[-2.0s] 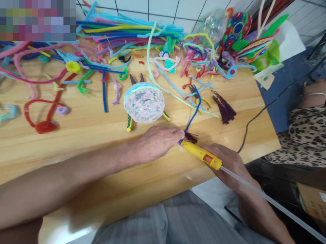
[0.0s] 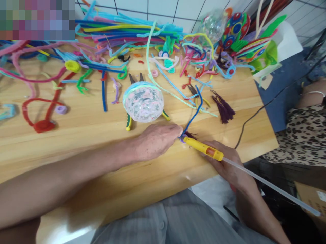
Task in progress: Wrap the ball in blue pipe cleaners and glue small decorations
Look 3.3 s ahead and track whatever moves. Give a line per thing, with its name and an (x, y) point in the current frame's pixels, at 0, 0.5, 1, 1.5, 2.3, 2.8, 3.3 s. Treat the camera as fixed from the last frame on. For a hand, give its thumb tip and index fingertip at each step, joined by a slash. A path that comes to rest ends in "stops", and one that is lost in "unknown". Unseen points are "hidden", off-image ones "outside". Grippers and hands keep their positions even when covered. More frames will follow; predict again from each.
yellow hot glue gun: (203, 148) (213, 147) (216, 138) (235, 139) (220, 138) (204, 152) (203, 155)
dark blue pipe cleaner: (197, 113) (198, 114) (153, 90) (89, 55) stops
small maroon tassel: (192, 136) (192, 136) (192, 136) (192, 136) (177, 134) stops
small purple pipe cleaner coil: (182, 138) (188, 135) (193, 123) (203, 129) (183, 133) stops
left hand: (175, 136)/(177, 140) (187, 131)/(191, 135) unknown
right hand: (204, 153)/(199, 145) (209, 150)/(207, 143) (210, 141)/(210, 134) (221, 146)/(219, 143) (214, 144)/(212, 141) (209, 153)/(202, 144) (207, 155)/(200, 147)

